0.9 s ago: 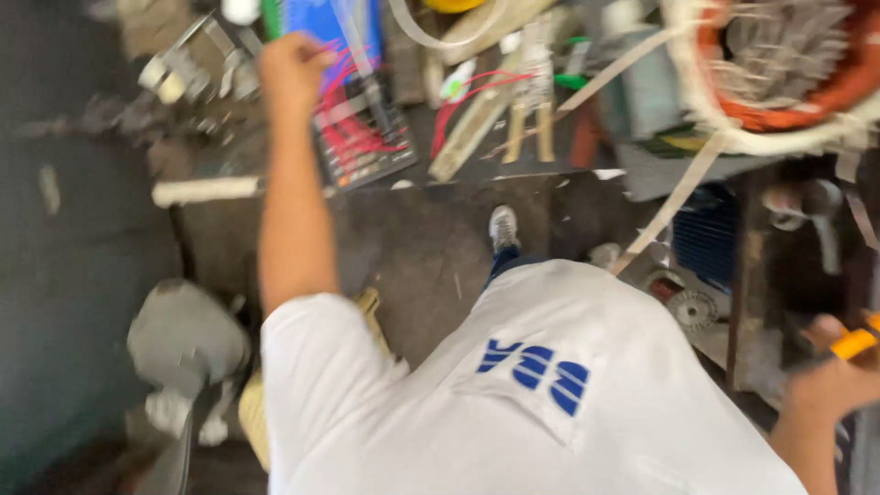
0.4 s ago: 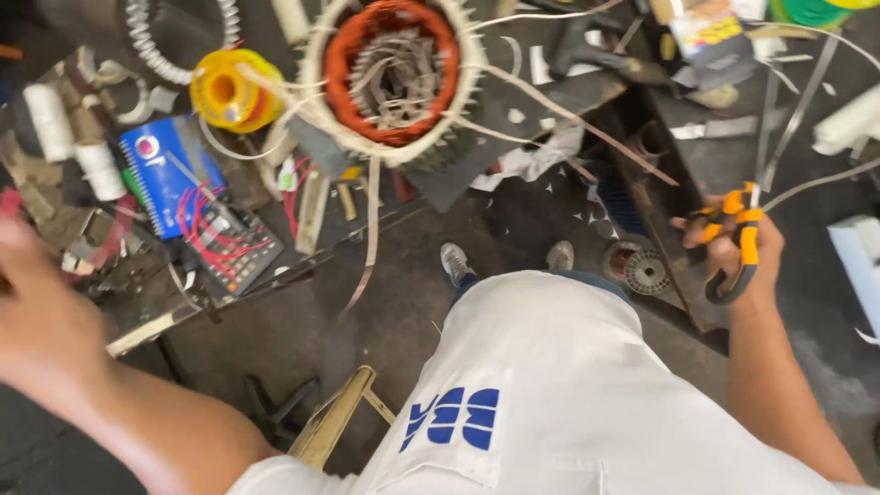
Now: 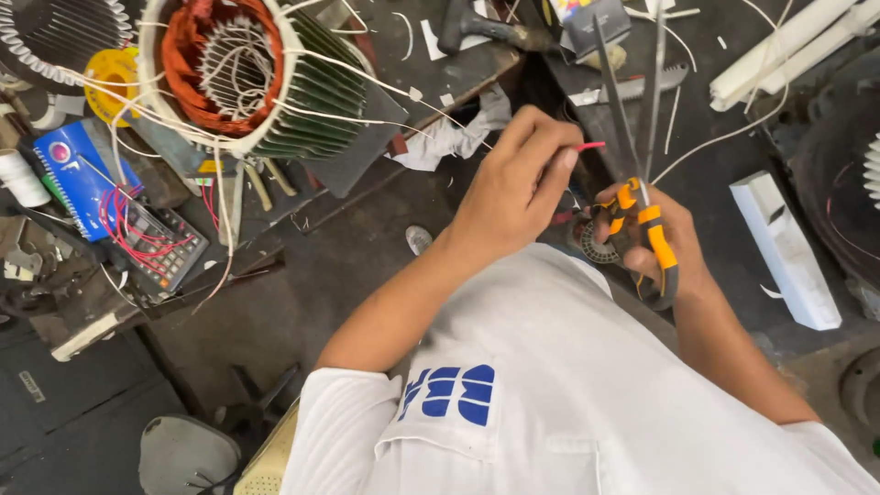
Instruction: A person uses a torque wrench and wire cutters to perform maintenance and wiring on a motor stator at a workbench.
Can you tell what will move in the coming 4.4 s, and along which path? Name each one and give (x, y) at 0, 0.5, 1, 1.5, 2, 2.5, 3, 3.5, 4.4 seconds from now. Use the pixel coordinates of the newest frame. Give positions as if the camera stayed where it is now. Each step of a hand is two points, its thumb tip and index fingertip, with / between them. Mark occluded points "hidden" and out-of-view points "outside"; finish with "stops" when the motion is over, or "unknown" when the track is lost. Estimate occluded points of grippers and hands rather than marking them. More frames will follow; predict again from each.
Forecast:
scissors with orange and black handles: (639, 186) (638, 200) (577, 211) (587, 237) (597, 243) (593, 237) (572, 221) (574, 214) (522, 218)
short red wire: (577, 148) (601, 163) (541, 172) (573, 199) (596, 210) (578, 204) (559, 209) (501, 312) (492, 239)
left hand: (569, 147)/(584, 141) (615, 158)/(628, 156) (552, 170)/(563, 165) (571, 199)/(580, 199) (587, 214)/(592, 220) (570, 208)/(579, 211) (547, 209)/(560, 217) (544, 245)/(546, 251) (479, 252)/(492, 243)
right hand: (625, 265)/(599, 195) (618, 268)/(607, 212) (558, 274)/(559, 220) (558, 293)/(567, 242) (574, 303)/(578, 248) (578, 290)/(569, 247) (558, 288)/(562, 217) (573, 213)/(565, 171) (496, 271)/(506, 215)

